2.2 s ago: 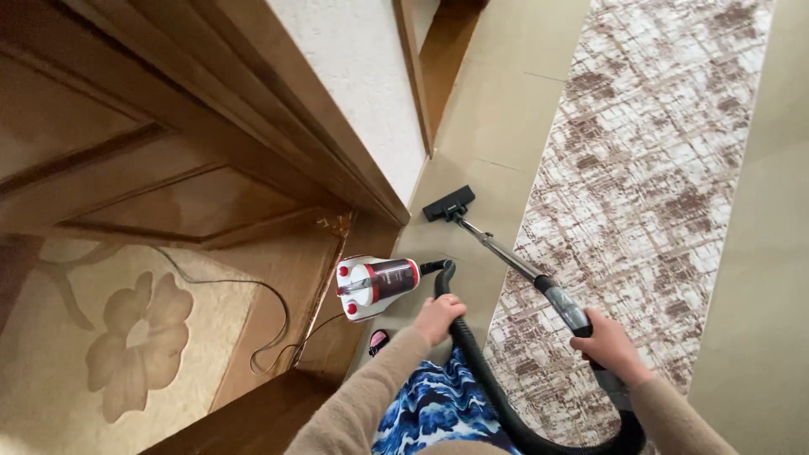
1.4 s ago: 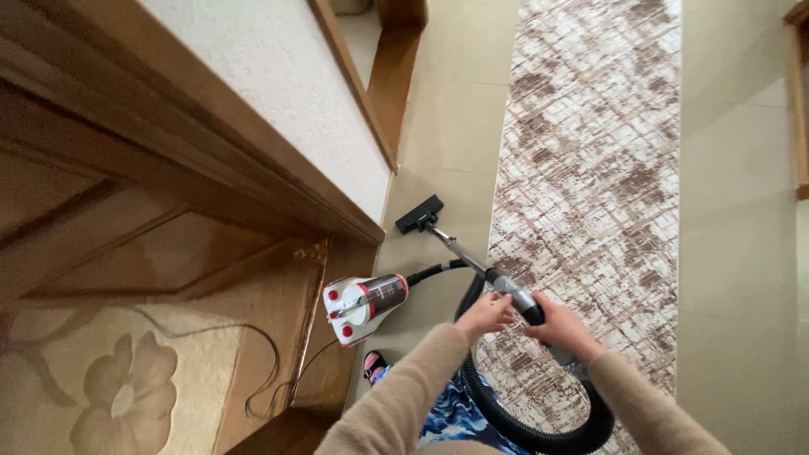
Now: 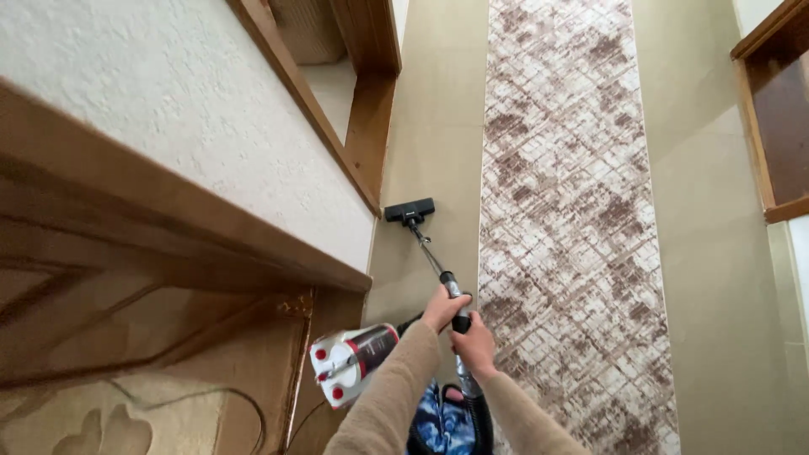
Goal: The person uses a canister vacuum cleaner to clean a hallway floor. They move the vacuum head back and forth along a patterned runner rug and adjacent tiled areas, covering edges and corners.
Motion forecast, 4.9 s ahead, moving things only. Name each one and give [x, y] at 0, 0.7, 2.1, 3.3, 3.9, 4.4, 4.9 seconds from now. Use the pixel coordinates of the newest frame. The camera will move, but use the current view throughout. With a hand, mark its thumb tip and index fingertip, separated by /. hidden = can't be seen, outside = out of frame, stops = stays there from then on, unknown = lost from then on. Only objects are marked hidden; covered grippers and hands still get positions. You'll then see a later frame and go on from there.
vacuum wand with black floor head and hose: [445, 276] [389, 209] [393, 222] [402, 212] [398, 140] [393, 135] [403, 171]
left hand: [469, 299]/[453, 296] [376, 252]/[386, 260] [413, 304]/[401, 288] [413, 278]/[413, 285] [397, 206]/[398, 214] [401, 201]/[404, 208] [411, 238]/[408, 246]
right hand: [451, 332]/[457, 324] [379, 254]/[401, 246] [391, 273]/[401, 267] [389, 278]/[396, 279] [377, 198]/[384, 200] [370, 192]/[378, 194] [383, 230]/[392, 231]

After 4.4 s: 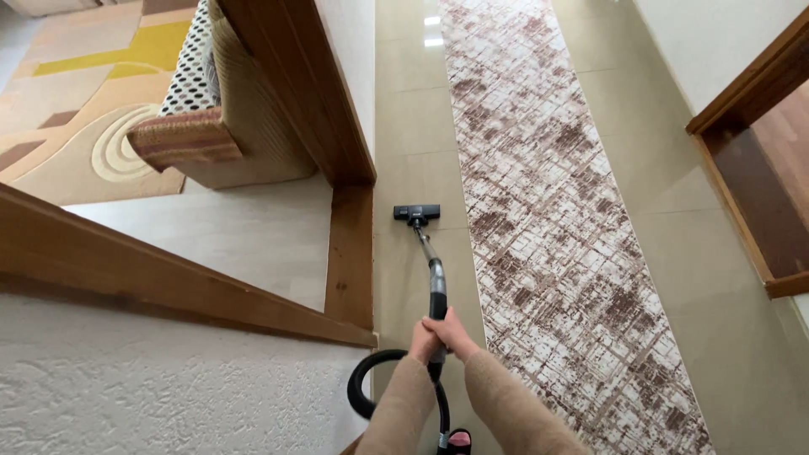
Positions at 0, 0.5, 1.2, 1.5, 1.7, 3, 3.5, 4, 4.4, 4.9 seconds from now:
vacuum wand with black floor head and hose: [435, 263] [450, 298] [497, 394] [508, 408] [514, 409] [477, 278] [469, 257] [459, 243] [465, 215] [473, 190]
left hand: [449, 326]/[451, 331] [465, 364]/[462, 372] outside outside/[499, 452] outside [491, 352]/[488, 353] [481, 324]/[480, 331] [474, 308]/[474, 313] [481, 276]/[481, 284] [490, 250]/[490, 258]
right hand: [426, 329]/[433, 329] [446, 370]/[454, 369] outside outside outside [473, 343]/[482, 340] [463, 315]/[473, 313] [458, 298]/[467, 295] [467, 265]/[475, 262] [479, 234]/[487, 231]

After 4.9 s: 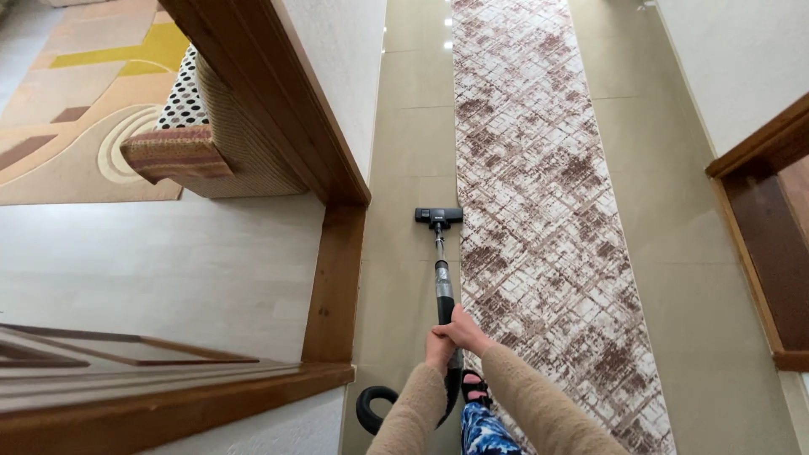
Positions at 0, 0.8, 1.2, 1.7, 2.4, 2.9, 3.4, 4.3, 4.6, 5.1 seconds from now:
vacuum wand with black floor head and hose: [441, 265] [444, 249] [441, 273] [413, 314] [420, 306] [432, 257] [429, 233] [411, 292] [403, 290] [396, 256]
left hand: [456, 331]/[456, 339] [455, 313]/[458, 316] [455, 341]/[455, 343] [430, 381]/[432, 380] [441, 373]/[440, 374] [451, 322]/[448, 324] [446, 299]/[442, 299] [445, 367]/[438, 361] [434, 367]/[427, 361] [429, 317]/[422, 316]
right hand: [438, 323]/[448, 319] [442, 303]/[451, 298] [438, 336]/[449, 329] [408, 380]/[421, 370] [416, 375]/[428, 366] [433, 318]/[443, 310] [428, 289]/[438, 282] [417, 359]/[428, 346] [405, 356]/[416, 344] [400, 314]/[412, 302]

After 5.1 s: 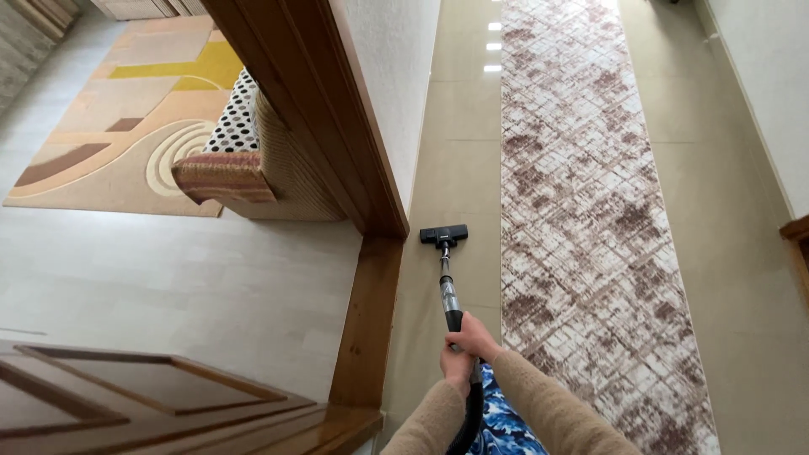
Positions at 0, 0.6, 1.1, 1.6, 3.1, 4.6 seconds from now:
vacuum wand with black floor head and hose: [446, 281] [447, 230] [448, 233] [453, 235] [459, 274] [575, 333]
left hand: [477, 345]/[468, 343] [465, 293]/[459, 289] [460, 296]/[456, 293] [464, 301]/[460, 297] [479, 342]/[475, 334] [607, 430]/[596, 414]
right hand: [448, 339]/[459, 328] [442, 283]/[454, 277] [440, 282]/[454, 276] [439, 286]/[454, 281] [451, 325]/[464, 318] [570, 402]/[581, 392]

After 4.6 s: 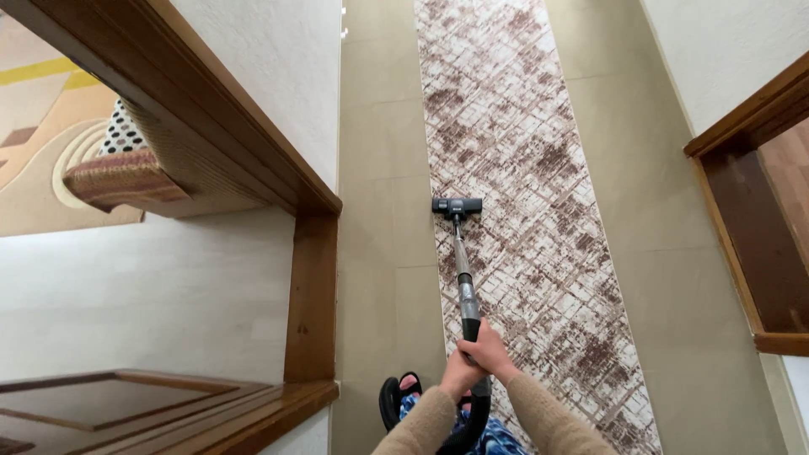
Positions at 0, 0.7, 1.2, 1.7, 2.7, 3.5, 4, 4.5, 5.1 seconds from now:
vacuum wand with black floor head and hose: [464, 278] [476, 311] [489, 240] [486, 246] [478, 368] [489, 336] [488, 299] [513, 247] [541, 301]
left hand: [495, 364]/[489, 350] [480, 416]/[474, 399] [484, 365]/[487, 368] [469, 344]/[471, 342] [463, 425]/[462, 433] [472, 418]/[475, 419] [494, 401]/[484, 381] [506, 393]/[496, 377] [513, 397]/[506, 383]
right hand: [460, 343]/[472, 333] [472, 371]/[482, 363] [502, 295]/[505, 283] [497, 303]/[501, 296] [479, 439]/[483, 428] [479, 397]/[486, 389] [480, 354]/[490, 346] [517, 301]/[523, 300] [549, 362]/[556, 353]

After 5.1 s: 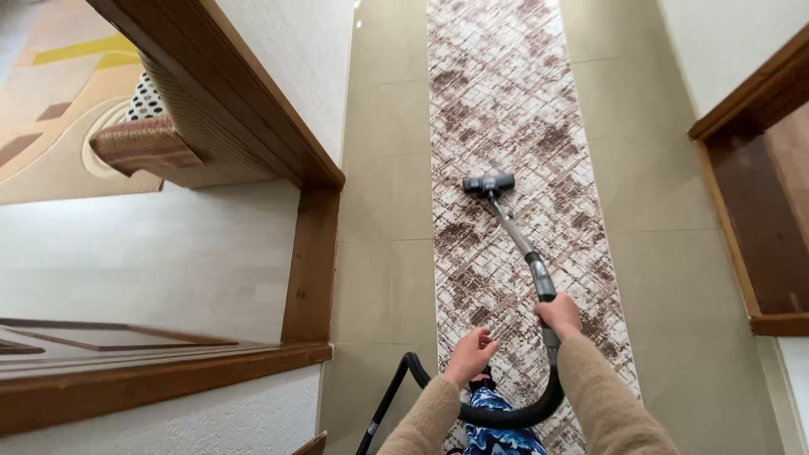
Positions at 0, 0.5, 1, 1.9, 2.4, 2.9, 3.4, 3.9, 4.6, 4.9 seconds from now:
vacuum wand with black floor head and hose: [532, 258] [551, 320] [537, 351] [501, 247] [536, 197] [543, 205] [557, 264] [538, 322] [516, 312] [532, 269]
left hand: [499, 343]/[493, 333] [496, 368]/[493, 362] [497, 413]/[496, 405] [493, 319]/[492, 313] [522, 301]/[517, 294] [528, 285]/[524, 280] [528, 303]/[525, 300] [525, 370]/[518, 364] [516, 351]/[506, 328] [528, 313]/[518, 297]
right hand: [536, 315]/[544, 308] [551, 381]/[563, 376] [537, 418]/[547, 409] [499, 297]/[508, 291] [532, 248]/[539, 242] [545, 254]/[551, 249] [557, 320]/[566, 312] [525, 380]/[533, 383] [506, 358]/[501, 366] [524, 313]/[517, 320]

